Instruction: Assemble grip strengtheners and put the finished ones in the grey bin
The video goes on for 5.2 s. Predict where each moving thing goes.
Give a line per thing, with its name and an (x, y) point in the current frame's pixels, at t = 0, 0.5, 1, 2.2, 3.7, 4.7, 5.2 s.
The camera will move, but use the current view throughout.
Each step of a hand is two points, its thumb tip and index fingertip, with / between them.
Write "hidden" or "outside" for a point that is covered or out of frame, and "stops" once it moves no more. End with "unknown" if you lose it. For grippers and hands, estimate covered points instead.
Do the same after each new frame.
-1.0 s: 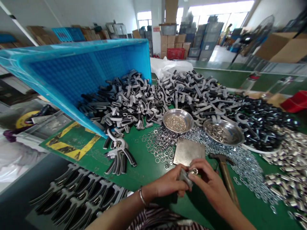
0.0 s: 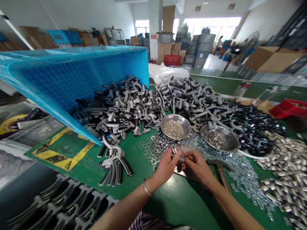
grey and black grip strengthener handle with spring: (178, 158) (187, 167) (189, 166) (190, 163) (194, 179) (187, 184) (189, 176)
black adjustment knob screw: hidden hidden hidden (271, 147) (202, 189) (192, 191) (196, 185)
left hand: (180, 152)/(181, 154) (189, 159)/(189, 160) (190, 155)/(188, 160) (193, 152)/(191, 159) (200, 177)/(196, 179) (191, 180)/(188, 182) (190, 173)/(192, 171)
right hand: (184, 157)/(183, 158) (196, 171)/(194, 170) (220, 165)/(214, 157) (260, 145)/(261, 146) (202, 182)/(200, 214) (195, 188)/(192, 211) (195, 188)/(193, 193)

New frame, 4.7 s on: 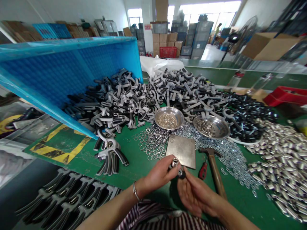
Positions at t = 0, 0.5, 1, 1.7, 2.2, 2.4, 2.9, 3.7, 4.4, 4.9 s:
grey and black grip strengthener handle with spring: (177, 168) (178, 161) (183, 170) (189, 153) (182, 147) (182, 147) (182, 147) (183, 146) (191, 156) (188, 151)
claw hammer with wooden handle: (216, 174) (216, 174) (216, 174) (216, 174) (215, 172) (214, 172) (219, 172) (212, 155) (216, 167) (216, 167)
black adjustment knob screw: (181, 174) (185, 168) (186, 173) hidden hidden hidden hidden hidden hidden hidden
left hand: (180, 164)/(178, 167) (179, 158)/(182, 157) (184, 165)/(185, 165) (192, 149)/(189, 149) unknown
right hand: (184, 171)/(181, 191) (183, 171)/(184, 176) (187, 166)/(183, 179) (198, 165)/(194, 172) (221, 188)/(220, 181) (217, 183)/(216, 176) (221, 176)/(215, 179) (223, 165)/(216, 151) (198, 153)/(193, 148) unknown

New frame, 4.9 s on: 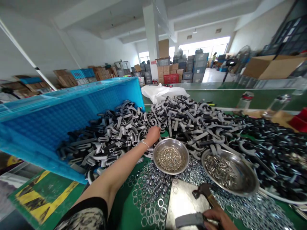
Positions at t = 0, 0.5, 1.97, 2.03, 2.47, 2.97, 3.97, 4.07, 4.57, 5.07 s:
grey and black grip strengthener handle with spring: (197, 222) (193, 210) outside outside outside outside outside stops
grey and black hooked grip strengthener handle: hidden (167, 121) hidden hidden hidden outside outside outside outside outside
claw hammer with wooden handle: (213, 203) (213, 203) (213, 203) (213, 203) (213, 203) (213, 203) (213, 203) (213, 203) (213, 203) outside
left hand: (162, 131)/(163, 131) (168, 125)/(168, 124) outside outside outside (204, 227)/(192, 211) (218, 168)/(218, 171) (218, 166)/(218, 167) (170, 198)/(172, 195) (189, 209)/(185, 211)

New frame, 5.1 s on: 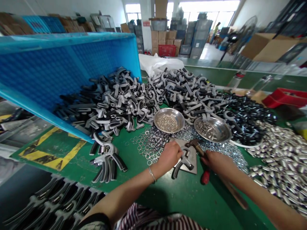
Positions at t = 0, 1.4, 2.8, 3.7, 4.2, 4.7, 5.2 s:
grey and black grip strengthener handle with spring: (182, 165) (189, 165) (187, 163) stops
grey and black hooked grip strengthener handle: (178, 156) (180, 163) (178, 157) (177, 161) (177, 161) (177, 163) (177, 163)
claw hammer with wooden handle: (216, 171) (238, 175) stops
red-handled screwdriver: (206, 176) (206, 176) (185, 133) hidden hidden (215, 151) (215, 151)
left hand: (183, 152)/(180, 154) (180, 158)/(179, 150) (181, 161)/(178, 150) (164, 123)/(163, 123) (168, 126)/(169, 126) (182, 152)/(182, 152) (182, 154)/(180, 153)
right hand: (203, 156)/(208, 158) (224, 177)/(210, 166) (184, 136)/(183, 141) (172, 127)/(172, 128) (183, 125)/(183, 127) (194, 149)/(193, 152) (183, 144)/(182, 146)

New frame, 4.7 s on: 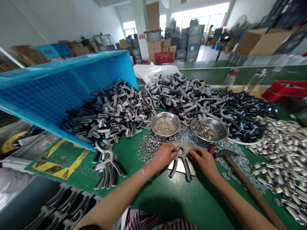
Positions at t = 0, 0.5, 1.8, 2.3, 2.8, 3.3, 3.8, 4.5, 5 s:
claw hammer with wooden handle: (246, 182) (246, 182) (246, 182) (246, 182) (239, 171) (213, 168) (200, 155) (204, 178) (209, 184)
left hand: (178, 153)/(178, 153) (178, 155)/(177, 155) (175, 160)/(178, 157) (179, 156)/(178, 156) (178, 157)/(177, 158) (177, 158)/(177, 158) (174, 156)/(174, 157) (175, 158)/(174, 159) (177, 161)/(176, 162)
right hand: (189, 150)/(189, 153) (180, 146)/(179, 147) (186, 155)/(177, 150) (199, 154)/(192, 148) (241, 180)/(242, 179) (219, 179)/(211, 161) (198, 157)/(192, 143) (204, 180)/(204, 167) (213, 192)/(210, 174)

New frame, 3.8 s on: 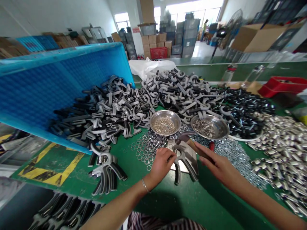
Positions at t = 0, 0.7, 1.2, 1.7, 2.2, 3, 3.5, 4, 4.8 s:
claw hammer with wooden handle: (202, 153) (210, 178) (215, 184) (209, 168) (208, 172) (209, 166) (198, 155) (237, 184) (230, 180)
red-handled screwdriver: (212, 147) (212, 147) (212, 147) (212, 147) (212, 147) (212, 147) (212, 147) (212, 147) (206, 143)
left hand: (176, 156)/(176, 158) (177, 158)/(176, 160) (180, 162)/(178, 162) (174, 166)/(176, 160) (171, 167)/(178, 160) (172, 165)/(171, 160) (171, 161)/(170, 160) (175, 157)/(173, 154) (181, 166)/(181, 151)
right hand: (202, 157)/(195, 143) (209, 181)/(207, 166) (218, 193)/(213, 173) (214, 179)/(205, 158) (213, 183)/(207, 164) (212, 180)/(203, 161) (201, 163)/(193, 149) (241, 185)/(236, 174) (206, 145)/(202, 145)

